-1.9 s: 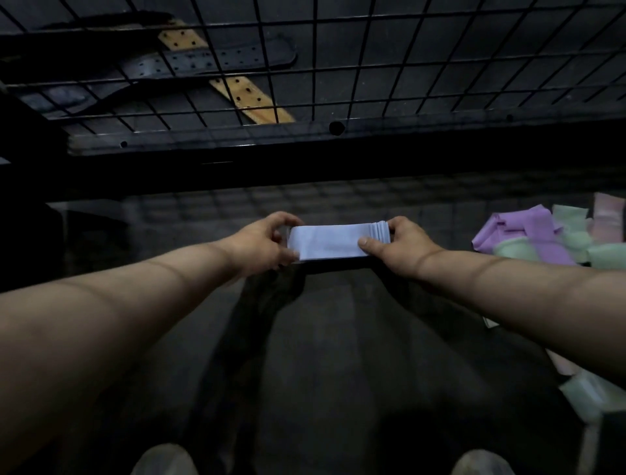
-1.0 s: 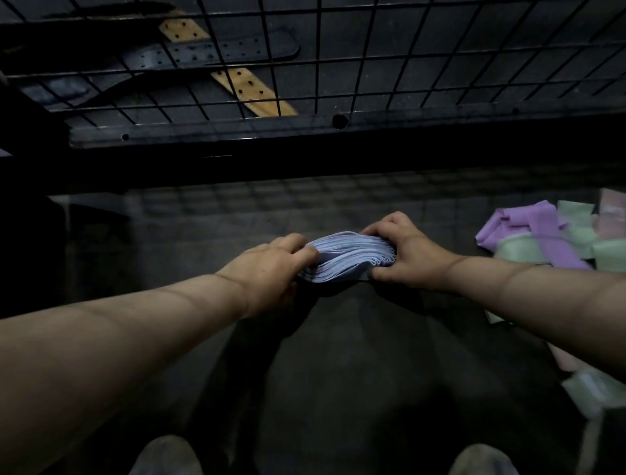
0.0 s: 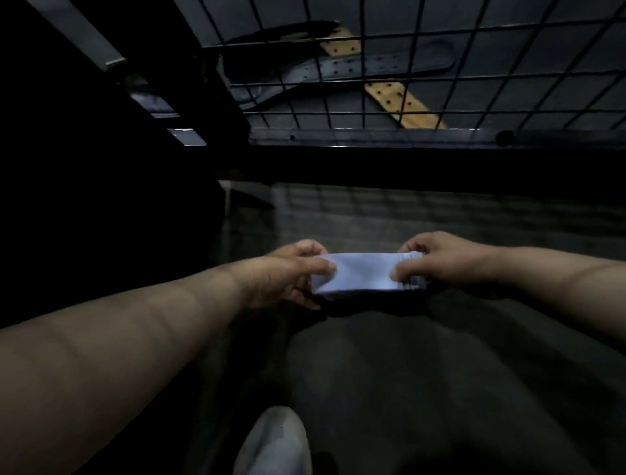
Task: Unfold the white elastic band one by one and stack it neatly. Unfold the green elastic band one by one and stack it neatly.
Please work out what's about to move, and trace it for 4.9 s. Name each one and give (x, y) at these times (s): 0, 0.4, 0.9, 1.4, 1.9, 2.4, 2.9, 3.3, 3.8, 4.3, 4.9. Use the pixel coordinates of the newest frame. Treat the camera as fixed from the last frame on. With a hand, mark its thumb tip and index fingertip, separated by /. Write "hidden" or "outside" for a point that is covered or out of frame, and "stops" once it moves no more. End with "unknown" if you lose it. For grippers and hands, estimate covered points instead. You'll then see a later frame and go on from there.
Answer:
stack of bluish-white elastic bands: (366, 272) (351, 232) (360, 233) (360, 230) (357, 232) (360, 234) (366, 232) (381, 231) (351, 233) stops
left hand: (334, 270)/(331, 263) (324, 223)/(316, 209) (334, 225)/(317, 208) (329, 243)/(342, 202) (331, 247)/(337, 207) (354, 253)/(344, 209) (360, 253)/(349, 211) (415, 256)/(390, 195) (573, 349)/(556, 324) outside outside
right hand: (390, 277)/(396, 269) (370, 241)/(381, 238) (381, 233)/(397, 209) (388, 239)/(380, 215) (391, 249)/(385, 214) (369, 252)/(372, 214) (374, 252)/(378, 209) (411, 273)/(429, 202) outside outside outside

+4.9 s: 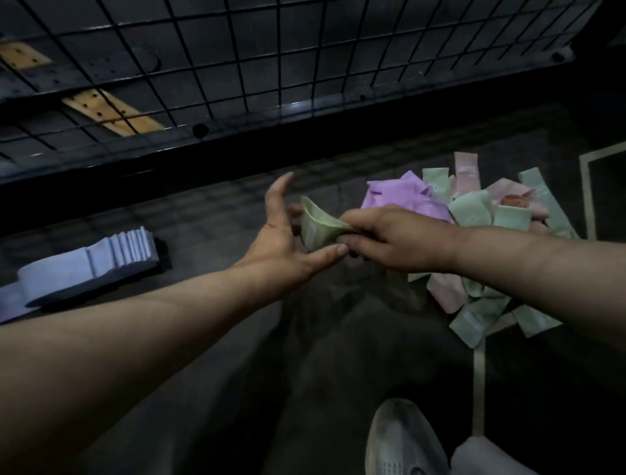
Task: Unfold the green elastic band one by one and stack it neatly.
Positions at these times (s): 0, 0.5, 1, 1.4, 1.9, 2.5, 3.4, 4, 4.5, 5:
green elastic band: (321, 225) (215, 341) hidden hidden hidden (201, 404) (199, 401) outside stops
green elastic band: (423, 269) (423, 269) (423, 269) (423, 269) (423, 269) (423, 269) (441, 267) (251, 327) (224, 355) (200, 436)
left hand: (345, 247)/(302, 178) (198, 286)/(187, 291) outside unknown
right hand: (340, 240)/(349, 246) (315, 298)/(292, 302) (319, 386)/(320, 362) unknown

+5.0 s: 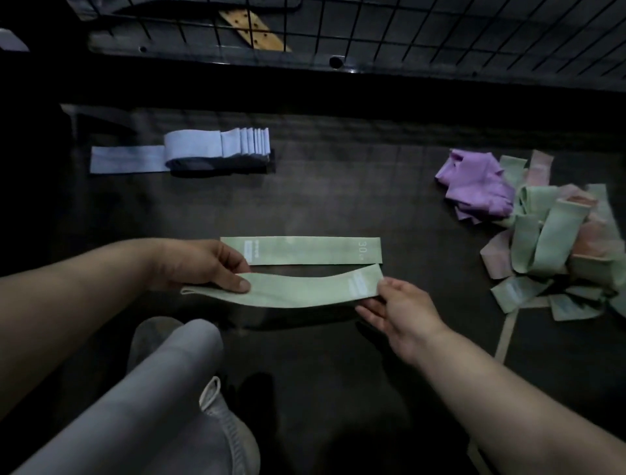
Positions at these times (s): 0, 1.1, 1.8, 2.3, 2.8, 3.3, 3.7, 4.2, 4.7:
green elastic band: (289, 291) (290, 252) (301, 247) (301, 248) (302, 251) (312, 241) (314, 248) (328, 244) (328, 244)
green elastic band: (560, 235) (560, 235) (560, 235) (560, 235) (560, 235) (560, 235) (560, 235) (566, 228) (413, 229)
left hand: (253, 297)/(248, 294) (214, 199)/(214, 191) (221, 249)/(224, 244) (224, 248)/(221, 248) (227, 245)/(224, 246) (242, 236)/(239, 228) (270, 231)/(236, 214) (328, 239)/(322, 213) (349, 253)/(367, 176)
right hand: (377, 284)/(372, 279) (336, 289)/(343, 288) (373, 248)/(377, 253) (379, 247)/(384, 250) (379, 247)/(383, 249) (388, 240)/(389, 239) (490, 240)/(494, 232) (554, 249)/(560, 248) (416, 244)/(427, 206)

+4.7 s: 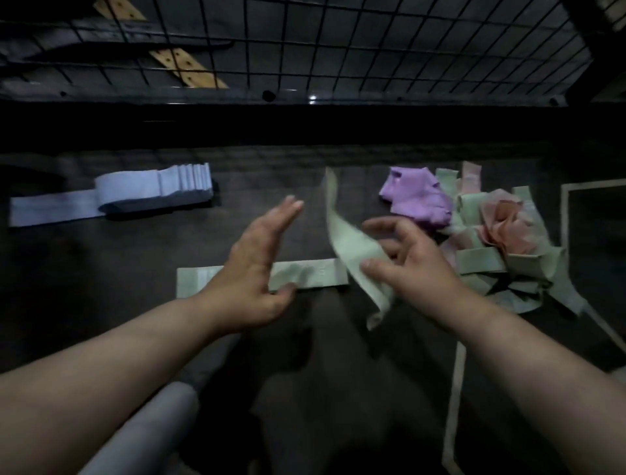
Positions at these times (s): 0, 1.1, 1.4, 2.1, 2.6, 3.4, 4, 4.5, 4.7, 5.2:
green elastic band: (356, 251) (279, 298) (264, 282) (260, 277) (262, 276) (272, 278) (240, 279) stops
green elastic band: (479, 260) (479, 260) (479, 260) (479, 260) (479, 260) (479, 260) (479, 260) (478, 259) (480, 273) (457, 256)
left hand: (295, 282)/(303, 206) (244, 310)/(231, 306) (204, 283)/(199, 278) (197, 273)/(195, 265) (188, 278)/(176, 273) (205, 307)/(201, 269) (320, 298)/(308, 283) (442, 243)/(426, 242) (461, 252)/(444, 242) (447, 241)/(442, 241)
right hand: (360, 265)/(365, 227) (358, 279)/(360, 281) (344, 275)/(344, 277) (340, 266)/(347, 266) (339, 270)/(348, 263) (336, 280)/(333, 242) (462, 301)/(460, 283) (492, 278)/(483, 254) (495, 274)/(488, 257) (437, 248)/(442, 245)

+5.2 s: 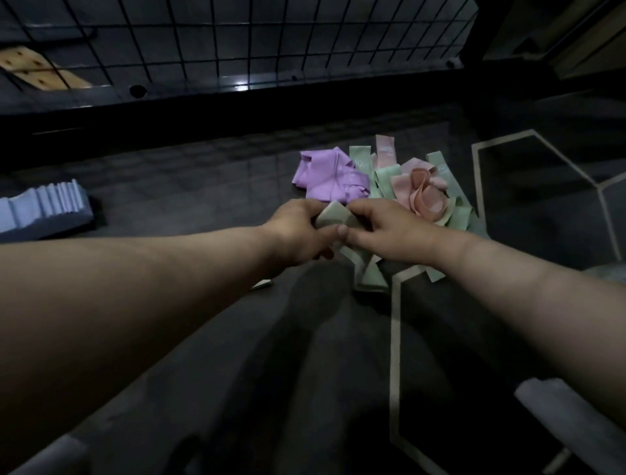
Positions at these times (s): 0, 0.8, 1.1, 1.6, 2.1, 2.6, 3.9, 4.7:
green elastic band: (350, 240) (157, 227) (150, 249) (148, 258) (170, 240) (170, 244) (169, 246) (184, 293)
left hand: (343, 225)/(341, 226) (54, 210)/(68, 204) (40, 262)/(47, 239) (33, 260)/(43, 258) (76, 240)/(78, 232) (124, 262)/(153, 221) (71, 272)/(66, 268) (86, 306)/(66, 293)
right hand: (334, 234)/(337, 230) (231, 259)/(236, 255) (230, 262)/(236, 241) (240, 244)/(237, 235) (237, 218)/(230, 208) (177, 235)/(161, 226) (254, 224)/(248, 221) (257, 272)/(264, 271)

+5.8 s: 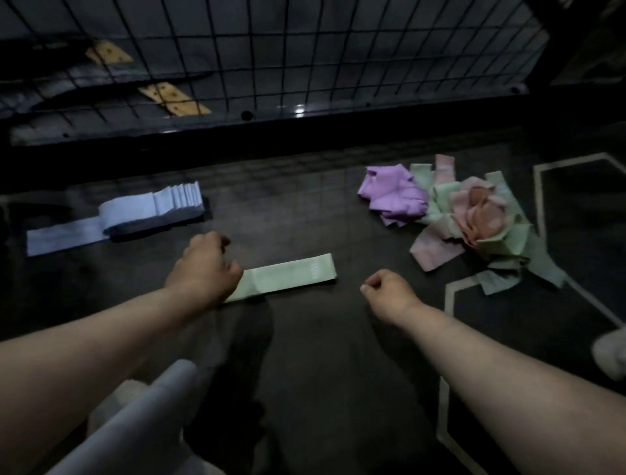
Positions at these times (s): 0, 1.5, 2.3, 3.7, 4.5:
green elastic band: hidden hidden hidden (380, 166) (263, 280)
left hand: (239, 262)/(227, 243) outside/(610, 220) (506, 215)/(502, 220) (357, 208)/(357, 208) (193, 286)/(189, 284)
right hand: (362, 286)/(366, 287) outside (511, 230)/(504, 222) (433, 123)/(439, 113) (330, 263)/(333, 263)

